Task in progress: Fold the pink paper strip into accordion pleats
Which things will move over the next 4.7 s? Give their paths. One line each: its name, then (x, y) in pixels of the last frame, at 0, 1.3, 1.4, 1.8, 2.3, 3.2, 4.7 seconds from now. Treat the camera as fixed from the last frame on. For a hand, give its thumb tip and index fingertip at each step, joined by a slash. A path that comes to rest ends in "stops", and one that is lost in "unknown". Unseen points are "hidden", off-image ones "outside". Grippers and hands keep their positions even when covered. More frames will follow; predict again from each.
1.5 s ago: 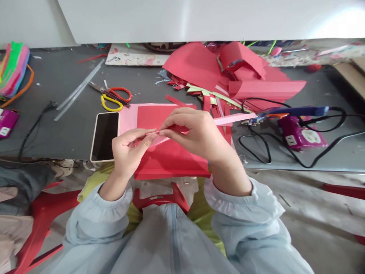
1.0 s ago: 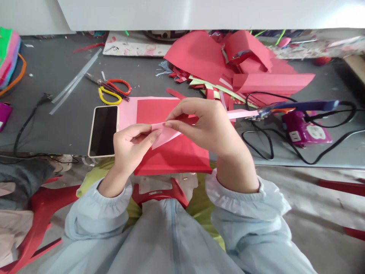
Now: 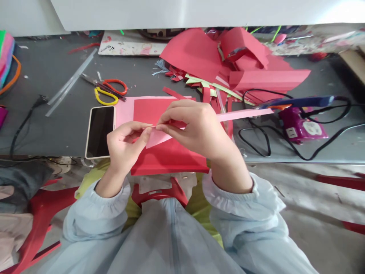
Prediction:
pink paper strip: (182, 128) (182, 129) (182, 129) (182, 130) (183, 131) (173, 133) (170, 146)
left hand: (154, 129)/(151, 128) (158, 134)/(157, 134) (158, 134)/(157, 134) (161, 136)/(159, 135) (158, 134)/(155, 138) (144, 132)/(143, 130) (155, 139)/(153, 141)
right hand: (157, 124)/(159, 131) (160, 130)/(163, 135) (161, 130)/(165, 134) (163, 130)/(166, 136) (162, 130)/(163, 137) (170, 129)/(173, 132) (160, 134)/(165, 141)

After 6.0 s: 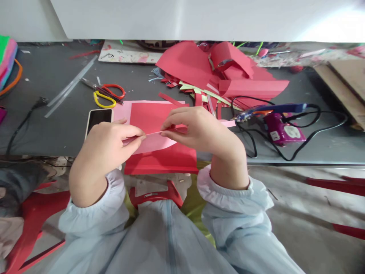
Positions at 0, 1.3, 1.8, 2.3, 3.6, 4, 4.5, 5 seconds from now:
pink paper strip: (161, 142) (159, 140) (159, 142) (155, 140) (154, 142) (154, 145) stops
left hand: (139, 136)/(142, 141) (146, 136)/(145, 144) (152, 134)/(150, 137) (147, 134)/(148, 138) (149, 134)/(150, 135) (159, 135)/(155, 138) (155, 138)/(154, 142) (157, 136)/(155, 138)
right hand: (163, 131)/(164, 137) (165, 132)/(166, 136) (161, 131)/(163, 136) (167, 131)/(168, 136) (170, 133)/(171, 136) (165, 133)/(165, 138) (163, 134)/(164, 140) (168, 134)/(167, 137)

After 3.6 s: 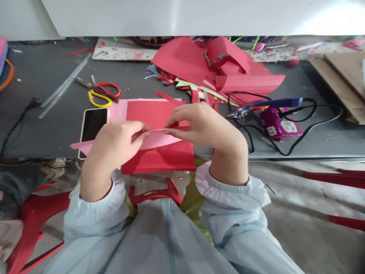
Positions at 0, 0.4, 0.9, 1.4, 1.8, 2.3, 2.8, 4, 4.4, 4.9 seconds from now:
pink paper strip: (150, 141) (150, 144) (150, 146) (151, 146) (149, 145) (150, 145) (153, 141) (167, 126) (176, 113) (166, 127)
left hand: (144, 133)/(146, 134) (155, 134)/(151, 137) (150, 137)/(150, 141) (153, 134)/(152, 137) (154, 135)/(152, 138) (155, 134)/(153, 136) (151, 135)/(150, 134) (123, 133)/(124, 133) (138, 121)/(138, 120) (146, 119)/(144, 116)
right hand: (166, 131)/(167, 134) (161, 132)/(161, 136) (159, 133)/(160, 139) (164, 132)/(163, 136) (165, 131)/(165, 135) (164, 132)/(164, 135) (170, 127)/(168, 133) (218, 102)/(222, 101) (192, 105)/(194, 92) (163, 114)/(163, 120)

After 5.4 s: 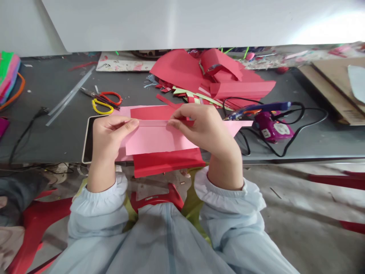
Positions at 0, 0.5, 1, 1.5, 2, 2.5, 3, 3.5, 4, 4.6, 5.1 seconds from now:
pink paper strip: (171, 137) (169, 134) (159, 131) (145, 132) (138, 129) (136, 127) (137, 126) (138, 126) (140, 128) (147, 129) (158, 130)
left hand: (139, 122)/(135, 121) (126, 118)/(122, 114) (111, 114)/(106, 110) (101, 113)/(93, 110) (86, 114)/(77, 112) (80, 116)/(70, 116) (78, 121)/(69, 117) (83, 117)/(71, 114) (89, 117)/(81, 113) (100, 117)/(92, 114) (127, 125)/(126, 121)
right hand: (170, 121)/(172, 127) (177, 120)/(178, 126) (181, 122)/(179, 126) (184, 125)/(182, 127) (186, 125)/(186, 127) (192, 122)/(195, 125) (195, 119)/(198, 121) (199, 117)/(198, 118) (200, 113)/(199, 116) (191, 116)/(192, 120) (154, 123)/(152, 118)

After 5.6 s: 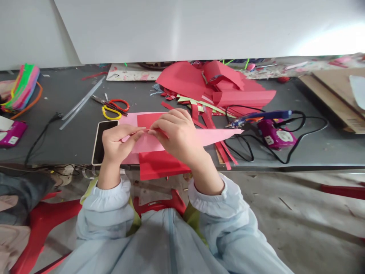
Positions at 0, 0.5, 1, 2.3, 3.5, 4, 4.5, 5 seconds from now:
pink paper strip: (174, 139) (166, 133) (159, 133) (137, 134) (149, 132) (160, 130) (164, 132) (166, 140)
left hand: (144, 132)/(147, 129) (128, 127)/(128, 124) (117, 125)/(116, 121) (88, 127)/(81, 124) (103, 123)/(97, 123) (121, 127)/(118, 125) (134, 140)/(138, 140) (151, 151)/(151, 153)
right hand: (150, 128)/(152, 133) (164, 125)/(165, 129) (172, 123)/(173, 128) (184, 124)/(185, 128) (204, 116)/(201, 117) (195, 121)/(193, 125) (191, 129)/(184, 134) (189, 144)/(183, 147)

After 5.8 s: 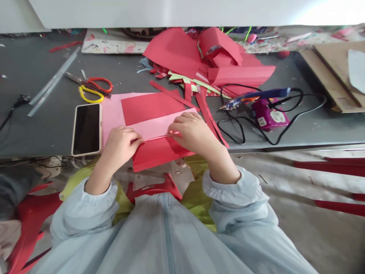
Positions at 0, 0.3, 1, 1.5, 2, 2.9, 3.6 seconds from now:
right hand: (169, 133)/(169, 133) (154, 136)/(154, 138) (148, 133)/(149, 134) (148, 141)/(147, 140) (151, 134)/(148, 137) (149, 135)/(151, 136) (149, 136)/(151, 136)

